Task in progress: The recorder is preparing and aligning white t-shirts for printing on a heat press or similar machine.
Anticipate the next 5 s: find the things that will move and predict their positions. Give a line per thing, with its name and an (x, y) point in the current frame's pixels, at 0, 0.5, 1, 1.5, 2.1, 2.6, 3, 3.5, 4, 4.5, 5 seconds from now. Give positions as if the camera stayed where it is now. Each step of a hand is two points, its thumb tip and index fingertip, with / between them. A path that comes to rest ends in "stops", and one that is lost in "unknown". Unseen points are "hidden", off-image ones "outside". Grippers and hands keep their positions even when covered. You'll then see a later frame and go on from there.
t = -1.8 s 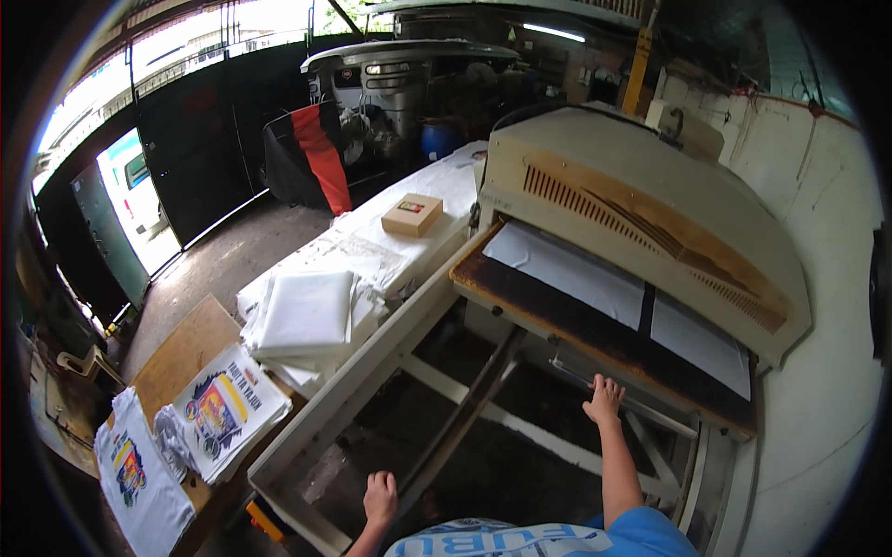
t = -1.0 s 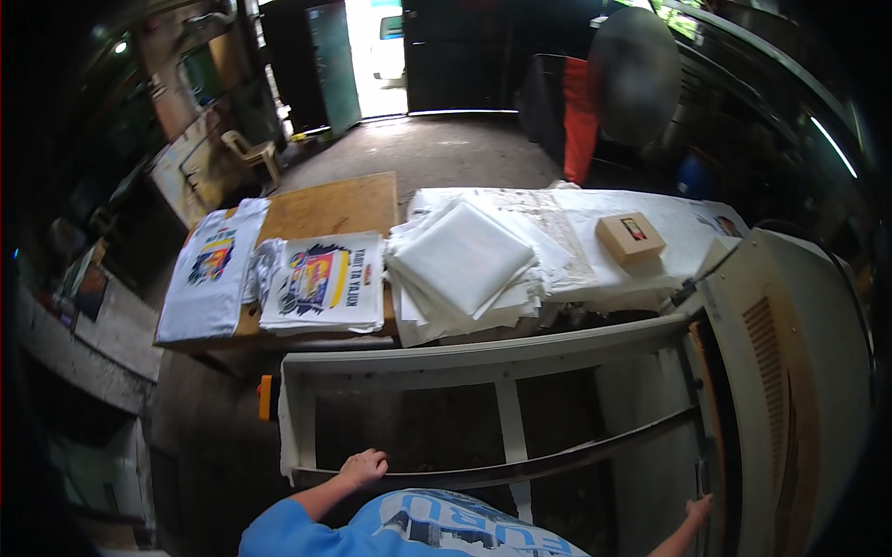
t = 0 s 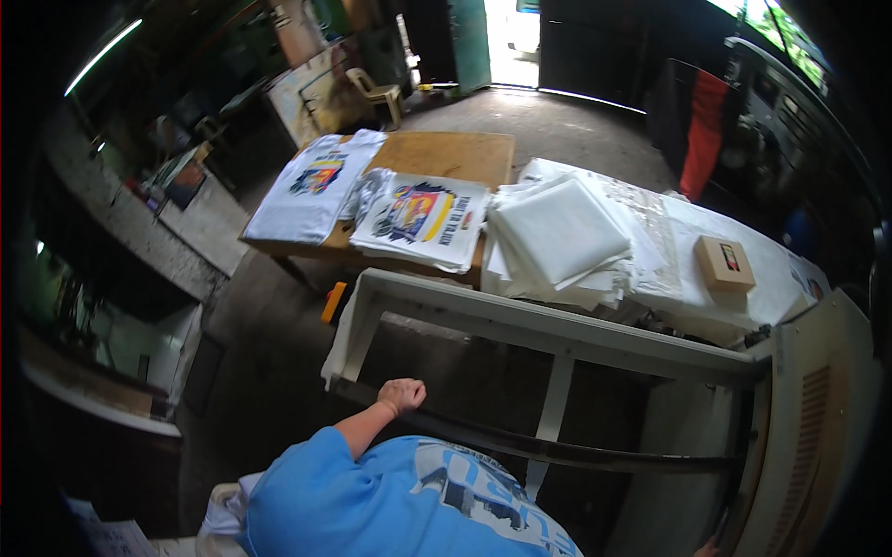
left hand: (423, 389)/(419, 391) (425, 391)/(421, 393) (425, 388)/(422, 390) (426, 390)/(422, 394) (392, 421)/(389, 401) (330, 488)/(334, 491) (349, 491)/(352, 492) (305, 445)/(306, 445) (311, 377)/(315, 376) (349, 411)/(354, 409) (327, 326)/(336, 320)
right hand: (714, 537)/(719, 548) (721, 542)/(725, 555) (722, 540)/(725, 556) (721, 537)/(728, 554) (461, 358)/(467, 345) (467, 378)/(477, 378) (466, 379)/(473, 381) (472, 382)/(477, 388) (458, 371)/(465, 383) (454, 378)/(463, 390) (459, 370)/(468, 386)

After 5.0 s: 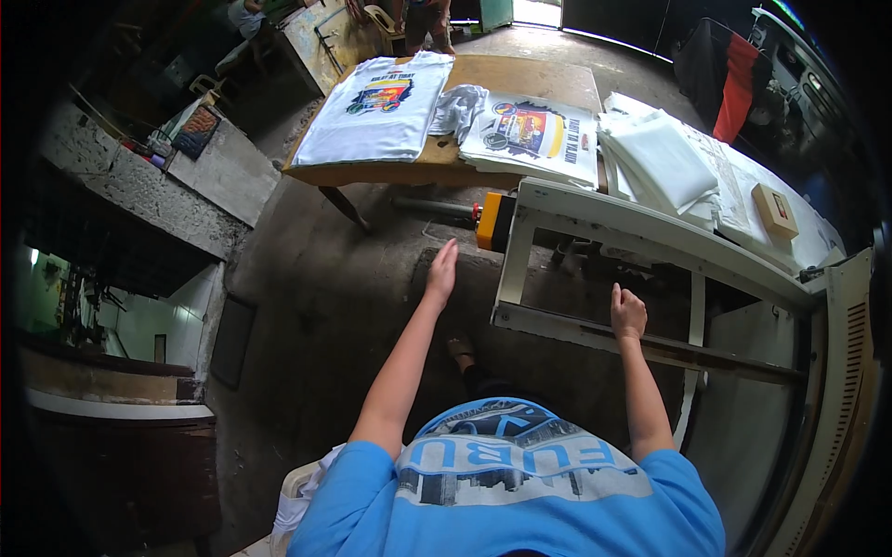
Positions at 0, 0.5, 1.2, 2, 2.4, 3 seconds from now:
left hand: (458, 248)/(459, 242) (480, 218)/(475, 227) (423, 387)/(421, 383) (452, 360)/(452, 359) (412, 399)/(412, 400) (428, 357)/(430, 355)

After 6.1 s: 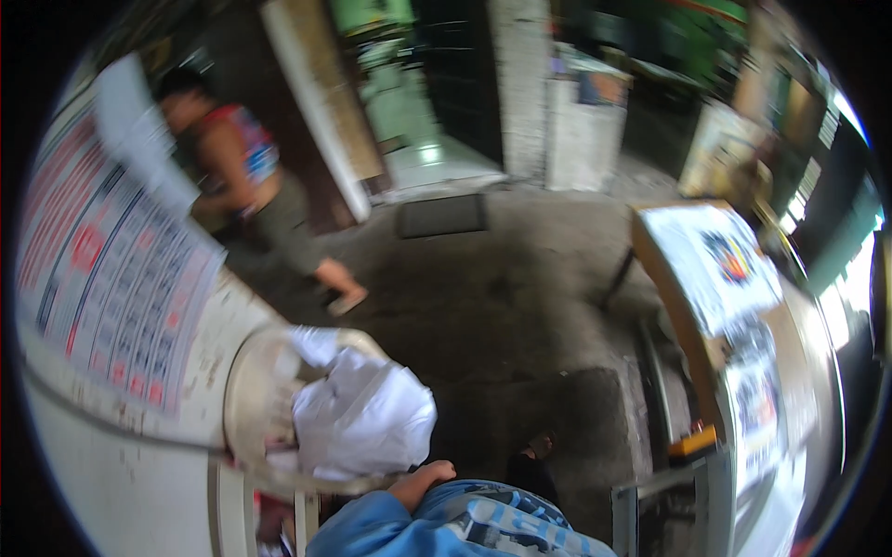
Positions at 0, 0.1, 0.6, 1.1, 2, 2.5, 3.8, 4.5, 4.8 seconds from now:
left hand: (455, 477)/(453, 477) (462, 465)/(460, 466) (583, 364)/(583, 365) (547, 340)/(547, 343) (641, 239)/(642, 232) (643, 239)/(642, 226) (645, 230)/(645, 234) stops
right hand: outside outside outside (699, 506)/(684, 509) (657, 507)/(649, 519) (727, 369)/(729, 380) (650, 233)/(652, 240) (650, 226)/(656, 225) (653, 230)/(654, 232)

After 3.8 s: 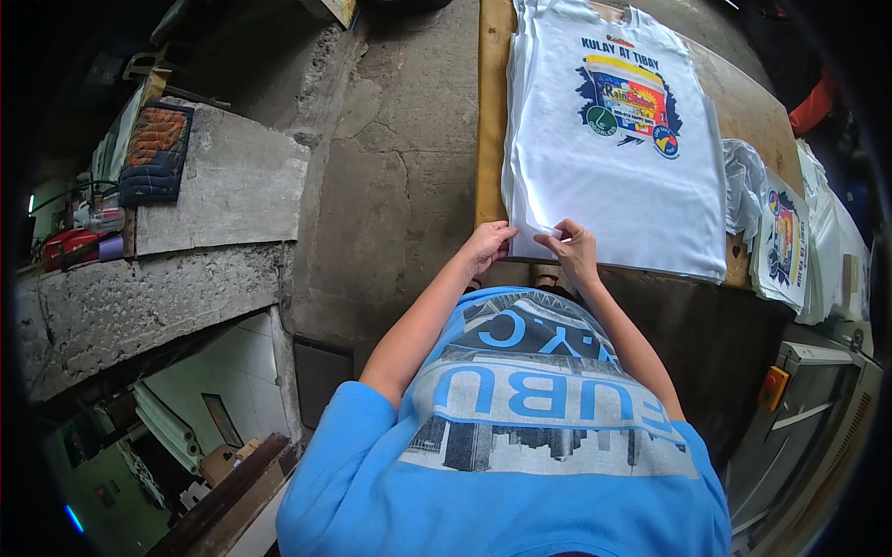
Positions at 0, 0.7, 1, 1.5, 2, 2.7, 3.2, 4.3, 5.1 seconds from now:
right hand: (540, 239)/(554, 240) (546, 250)/(547, 234) (544, 235)/(544, 231) (540, 253)/(537, 240) (540, 250)/(537, 241) (590, 214)/(599, 206) (552, 229)/(553, 226) (541, 237)/(543, 222) (545, 252)/(545, 228)

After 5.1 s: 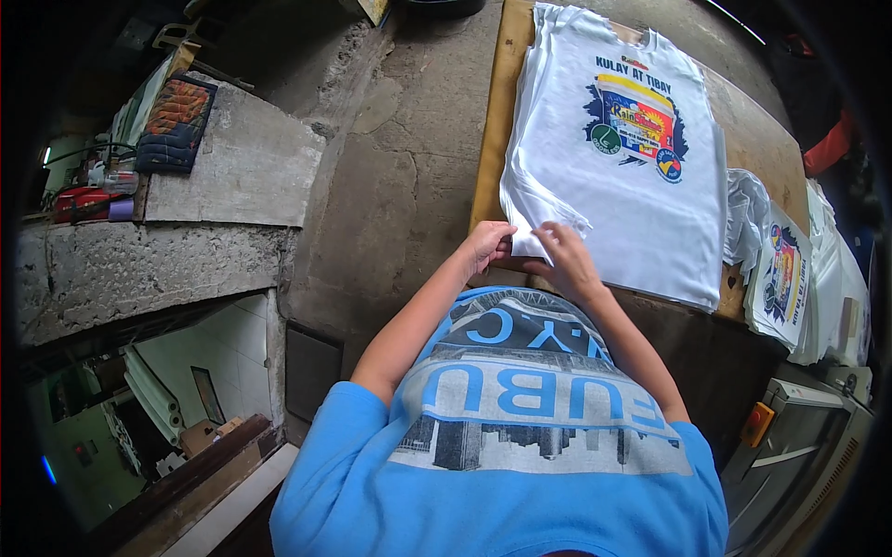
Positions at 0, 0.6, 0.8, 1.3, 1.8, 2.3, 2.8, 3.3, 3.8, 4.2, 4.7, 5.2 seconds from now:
right hand: (535, 262)/(538, 238) (547, 242)/(545, 234) (540, 249)/(539, 242) (559, 230)/(563, 225) (532, 244)/(532, 235) (551, 233)/(551, 227) (536, 242)/(535, 238) (538, 240)/(538, 237) (566, 222)/(571, 212) (531, 237)/(531, 230) (542, 228)/(541, 225) (543, 232)/(545, 230)

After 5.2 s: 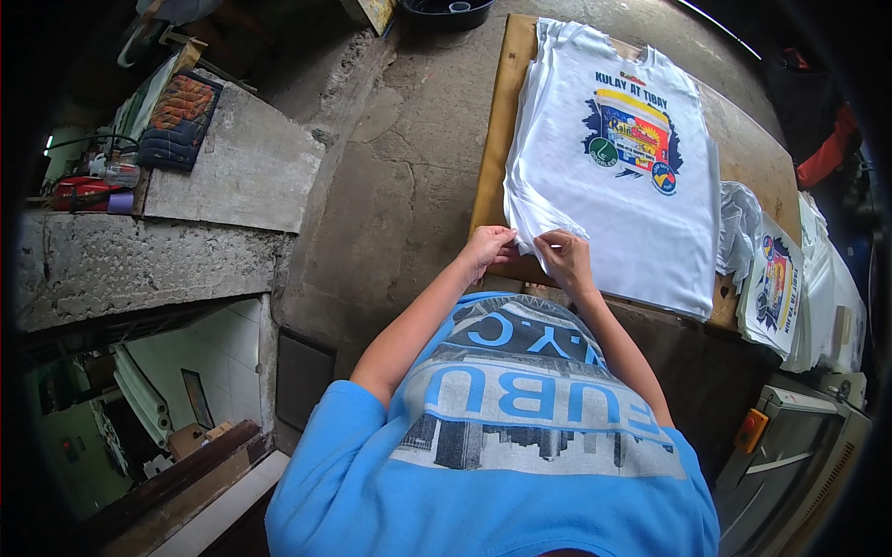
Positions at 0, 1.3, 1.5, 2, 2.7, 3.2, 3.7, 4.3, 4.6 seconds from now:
left hand: (516, 229)/(519, 239) (518, 233)/(516, 238) (515, 235)/(515, 240) (511, 234)/(507, 234) (520, 240)/(510, 238) (499, 244)/(484, 231) (514, 237)/(497, 228) (515, 233)/(503, 225) (514, 224)/(509, 222)
right hand: (541, 241)/(542, 239) (537, 236)/(536, 230) (532, 239)/(530, 233) (549, 226)/(548, 227) (540, 235)/(542, 232) (562, 227)/(564, 227) (522, 258)/(527, 245) (529, 250)/(539, 252) (552, 239)/(556, 235)

